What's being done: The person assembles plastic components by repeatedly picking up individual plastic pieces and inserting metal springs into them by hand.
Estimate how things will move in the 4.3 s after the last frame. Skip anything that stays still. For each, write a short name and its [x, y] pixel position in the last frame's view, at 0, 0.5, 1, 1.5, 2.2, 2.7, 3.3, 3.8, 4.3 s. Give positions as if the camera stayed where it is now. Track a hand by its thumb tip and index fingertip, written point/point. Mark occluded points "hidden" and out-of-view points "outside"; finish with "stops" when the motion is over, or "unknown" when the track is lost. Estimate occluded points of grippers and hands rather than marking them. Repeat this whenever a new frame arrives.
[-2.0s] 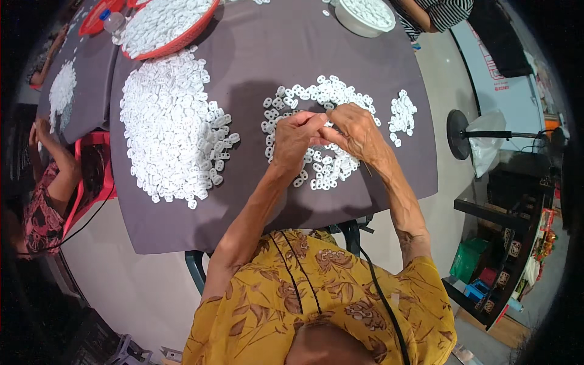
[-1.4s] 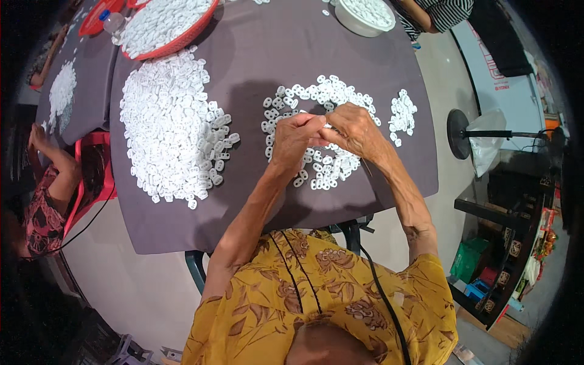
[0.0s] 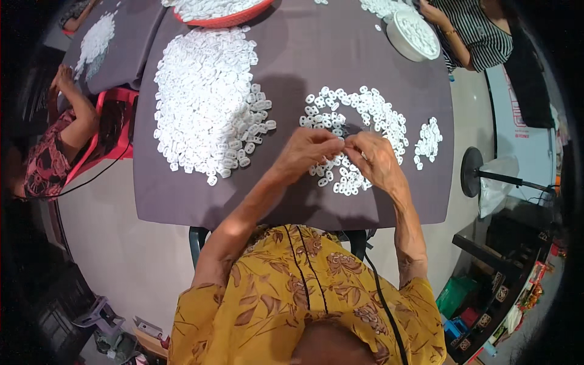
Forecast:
small white plastic insert: hidden hidden hidden hidden hidden [341, 121] [367, 116] [371, 118] [374, 122]
tiny metal spring: [344, 141] [352, 149] [357, 141] [372, 125] [380, 136] [376, 135] [371, 115] [375, 118] [377, 120]
left hand: [335, 139]/[334, 145] [348, 148]/[352, 155] [331, 107]/[327, 104] [339, 113]/[336, 111] [336, 113]/[337, 107] [339, 122]/[338, 118] [363, 119]/[363, 114] [366, 113]/[370, 108] [369, 119]/[373, 112]
right hand: [351, 149]/[353, 146] [358, 154]/[356, 149] [363, 142]/[361, 141] [377, 130]/[375, 130] [385, 139]/[382, 138] [379, 138]/[378, 138] [378, 118]/[375, 116] [383, 120]/[380, 117] [384, 121]/[381, 120]

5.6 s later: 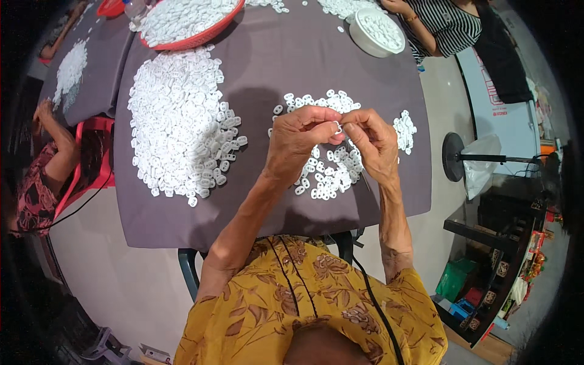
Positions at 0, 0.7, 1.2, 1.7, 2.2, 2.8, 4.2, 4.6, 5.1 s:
small white plastic insert: [338, 128] [332, 121] [330, 112] hidden hidden [327, 113] [331, 113] [331, 113] hidden
white plastic two-hole housing: hidden hidden hidden hidden [303, 128] [341, 109] [339, 113] [346, 108] [344, 108]
left hand: [333, 126]/[338, 119] [329, 121]/[331, 112] [326, 117]/[328, 109] [278, 93]/[282, 93] [270, 91]/[274, 91] [322, 113]/[327, 114] [327, 115]/[333, 115] stops
right hand: [347, 127]/[345, 124] [342, 122]/[339, 117] [338, 120]/[338, 121] [325, 131]/[323, 129] [307, 129]/[311, 125] [348, 113]/[342, 99] [345, 113]/[339, 107] [348, 114]/[344, 100] [350, 113]/[345, 102]

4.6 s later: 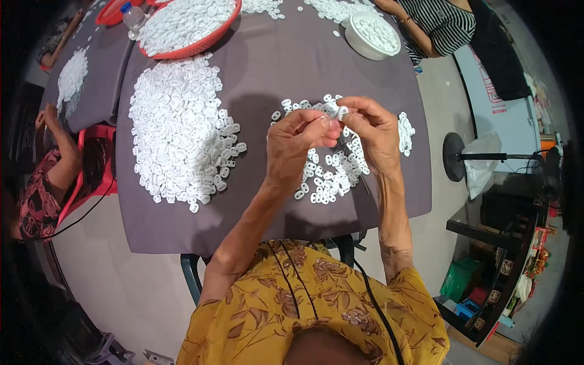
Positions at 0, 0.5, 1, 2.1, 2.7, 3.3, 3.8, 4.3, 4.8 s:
white plastic two-hole housing: [342, 112] [340, 112] [338, 112] [338, 114] [336, 115] [331, 120] [328, 124] [330, 129] [329, 130]
right hand: [344, 118]/[340, 104] [345, 117]/[340, 106] [345, 117]/[339, 108] [344, 119]/[338, 107] [340, 122]/[336, 109] [337, 126]/[333, 116] [326, 134]/[332, 116] [327, 137]/[330, 117] [324, 138]/[335, 129]

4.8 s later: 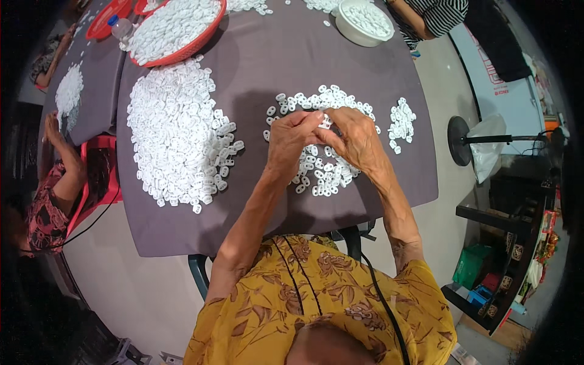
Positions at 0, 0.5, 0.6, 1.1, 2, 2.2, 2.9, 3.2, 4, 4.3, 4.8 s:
tiny metal spring: hidden hidden hidden hidden hidden hidden [319, 126] [323, 141] [321, 136] [325, 142] [327, 141]
left hand: [320, 114]/[326, 119] [321, 116]/[328, 123] [321, 115]/[328, 123] [320, 118]/[327, 125] [278, 107]/[284, 108] [210, 115]/[211, 113] [286, 127]/[284, 125] [320, 140]/[322, 148] [319, 140]/[321, 140] [324, 145]/[323, 144] [324, 143]/[325, 142]
right hand: [320, 130]/[331, 120] [322, 131]/[329, 119] [322, 131]/[330, 119] [322, 133]/[335, 126] [335, 127]/[338, 120] [335, 129]/[336, 123] [324, 127]/[328, 128] [327, 141]/[330, 140] [328, 137]/[327, 139] [330, 143]/[328, 145] [332, 141]/[330, 142]

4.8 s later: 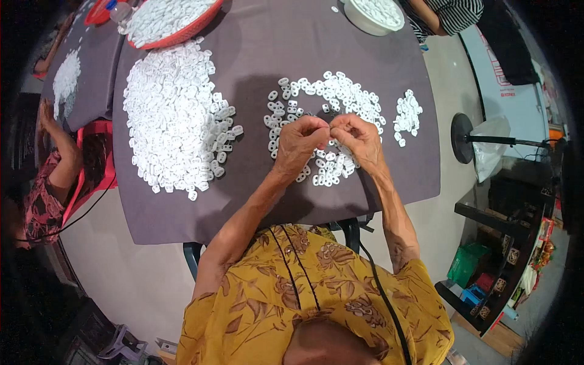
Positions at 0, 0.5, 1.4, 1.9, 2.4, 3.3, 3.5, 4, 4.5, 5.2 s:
tiny metal spring: [330, 130] [342, 124] [341, 101] [341, 101] [338, 103] [332, 99] hidden hidden hidden hidden
left hand: [327, 131]/[328, 130] [326, 108]/[321, 108] [332, 106]/[333, 98] [333, 105]/[334, 98] [330, 108]/[333, 102] [321, 101]/[321, 95] [324, 103]/[326, 98] [324, 103]/[331, 103] [305, 94]/[310, 90] [282, 86]/[286, 83]
right hand: [336, 129]/[334, 130] [348, 124]/[345, 126] [348, 104]/[345, 100] [348, 104]/[346, 101] [345, 105]/[341, 104] [339, 103]/[334, 98] [338, 101]/[331, 96] [336, 106]/[334, 105] [340, 95]/[338, 92] [314, 125]/[313, 118]

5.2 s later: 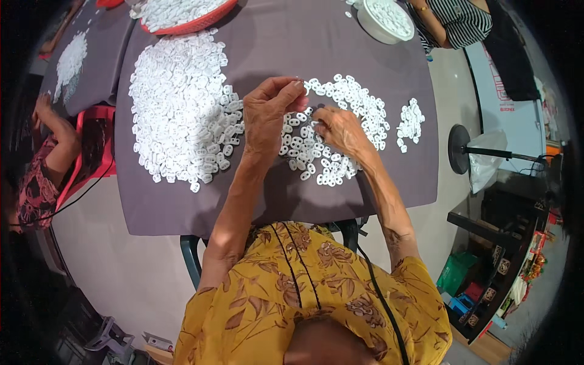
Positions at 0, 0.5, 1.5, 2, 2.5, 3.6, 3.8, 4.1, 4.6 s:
white plastic two-hole housing: [315, 124] [328, 116] [338, 99] hidden hidden hidden hidden hidden hidden
white plastic two-hole housing: hidden hidden hidden hidden [319, 136] [344, 96] stops
left hand: [296, 84]/[299, 81] [300, 83]/[303, 83] [326, 99]/[331, 98] [311, 91]/[313, 89] [305, 87]/[308, 87] [335, 102]/[338, 98] [330, 100]/[333, 98] [329, 99]/[333, 97] [333, 100]/[339, 99]
right hand: [320, 125]/[320, 118] [334, 117]/[329, 110] [344, 103]/[341, 92] [342, 103]/[338, 100] [325, 139]/[324, 130] [348, 104]/[346, 88] [345, 106]/[345, 91] [347, 103]/[347, 90] [351, 101]/[353, 90]

